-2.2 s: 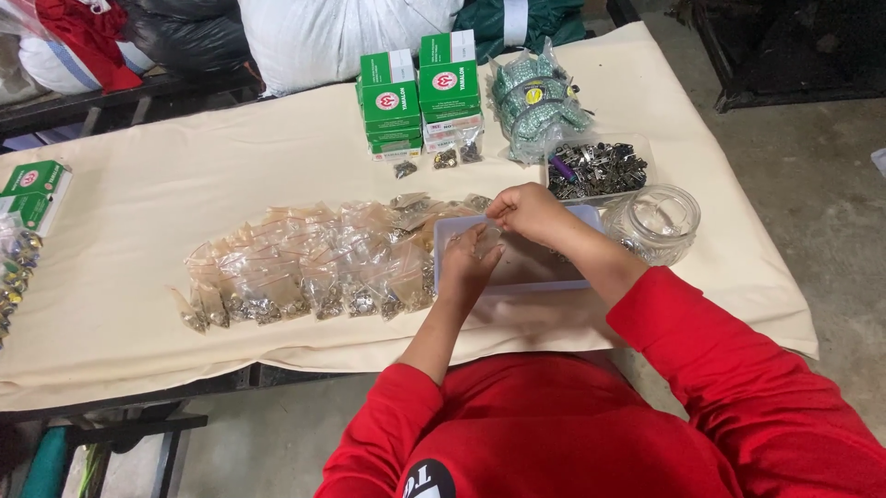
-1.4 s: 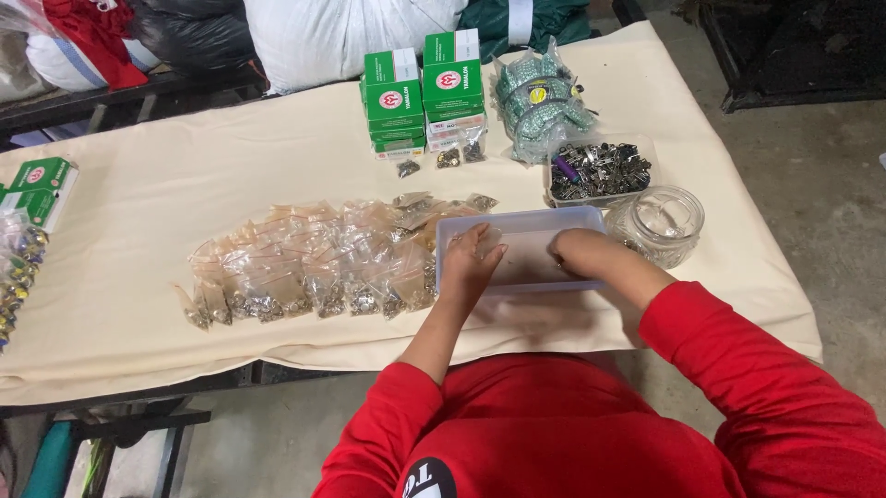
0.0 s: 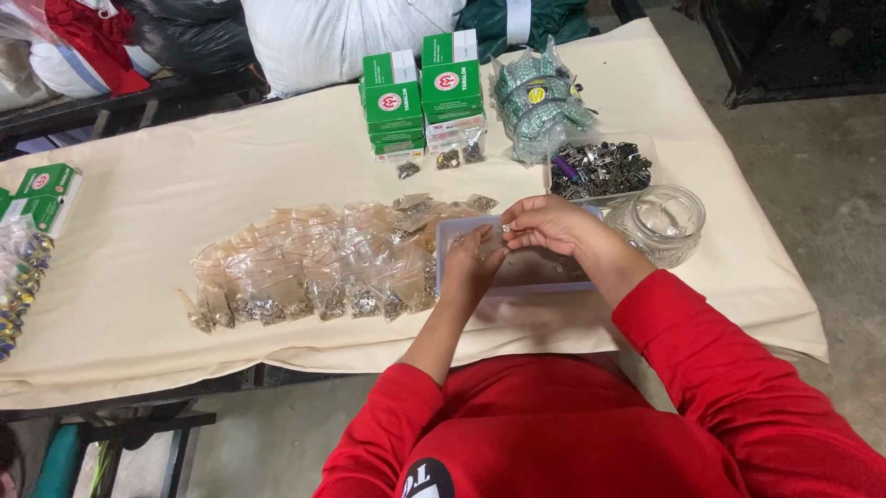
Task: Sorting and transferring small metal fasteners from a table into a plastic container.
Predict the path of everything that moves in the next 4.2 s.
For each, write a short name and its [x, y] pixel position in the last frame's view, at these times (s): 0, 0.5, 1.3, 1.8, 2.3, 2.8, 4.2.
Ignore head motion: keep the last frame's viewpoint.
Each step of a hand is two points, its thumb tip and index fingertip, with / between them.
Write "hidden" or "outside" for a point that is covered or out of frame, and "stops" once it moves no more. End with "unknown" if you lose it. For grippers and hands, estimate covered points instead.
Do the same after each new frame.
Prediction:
right hand: [511, 227]/[502, 220] [502, 225]/[497, 216] [513, 225]/[506, 222] [556, 272]/[551, 269] [552, 267]/[550, 265] [582, 274]/[576, 278] [506, 234]/[500, 228]

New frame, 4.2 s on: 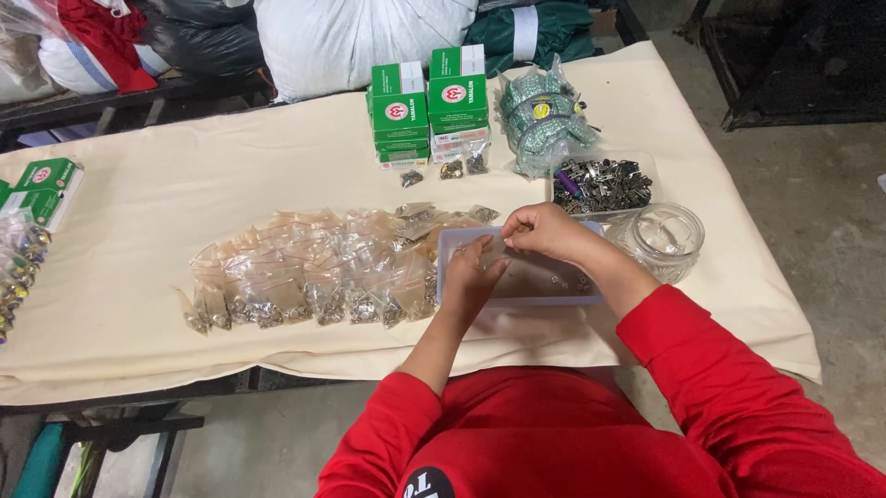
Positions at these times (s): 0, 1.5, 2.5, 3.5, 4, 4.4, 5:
small clear plastic bag: [490, 255] [490, 253] [490, 254] [454, 233] [473, 250] stops
left hand: [507, 264]/[490, 239] [506, 261]/[489, 237] [506, 261]/[490, 237] [473, 235]/[453, 214] [491, 256]/[475, 232] stops
right hand: [508, 243]/[503, 236] [541, 248]/[537, 247] [548, 284]/[541, 281] [506, 297]/[501, 302] [548, 272]/[546, 269] [559, 286]/[557, 290] [572, 285]/[571, 282]

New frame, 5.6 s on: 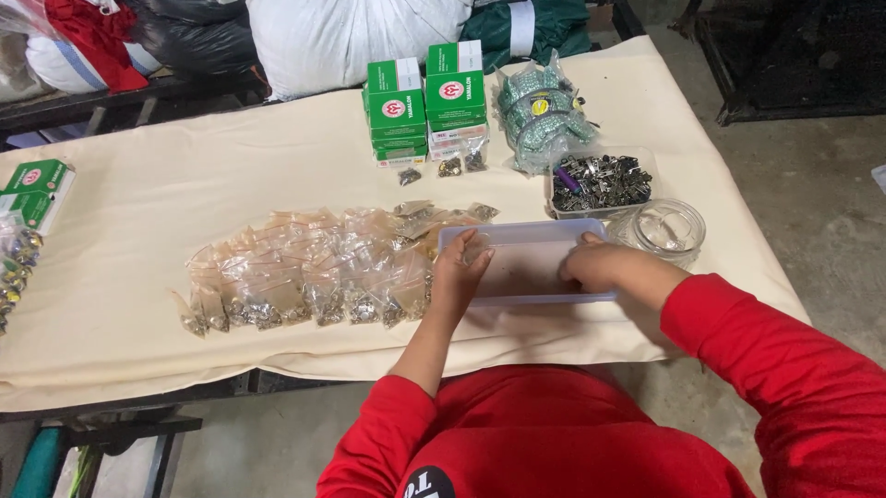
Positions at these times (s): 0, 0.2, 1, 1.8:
right hand: [586, 271]/[585, 275] [584, 275]/[583, 279] [578, 278]/[579, 282] [504, 242]/[500, 238]

